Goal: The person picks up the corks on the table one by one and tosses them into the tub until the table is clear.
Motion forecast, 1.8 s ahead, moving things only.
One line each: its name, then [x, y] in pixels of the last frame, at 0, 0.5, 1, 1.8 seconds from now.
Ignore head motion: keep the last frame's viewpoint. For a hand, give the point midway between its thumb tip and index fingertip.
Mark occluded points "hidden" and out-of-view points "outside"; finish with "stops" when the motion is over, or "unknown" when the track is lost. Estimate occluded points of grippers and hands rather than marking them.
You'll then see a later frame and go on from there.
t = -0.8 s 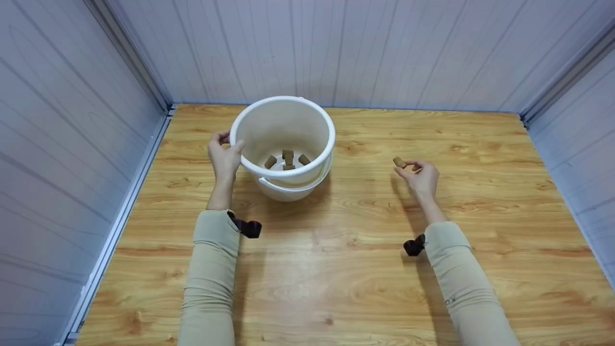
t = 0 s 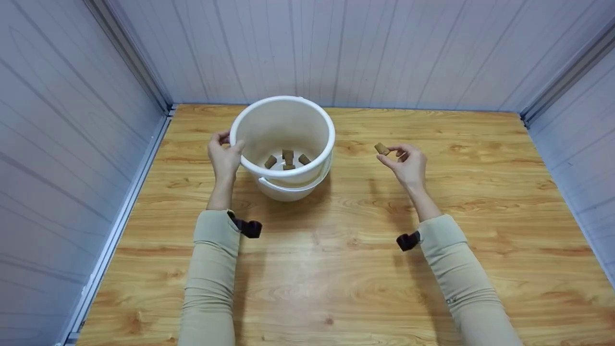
brown cork: [381, 149] [366, 139] [344, 132] [315, 132]
right hand: [380, 151] [365, 141] [344, 134] [315, 135]

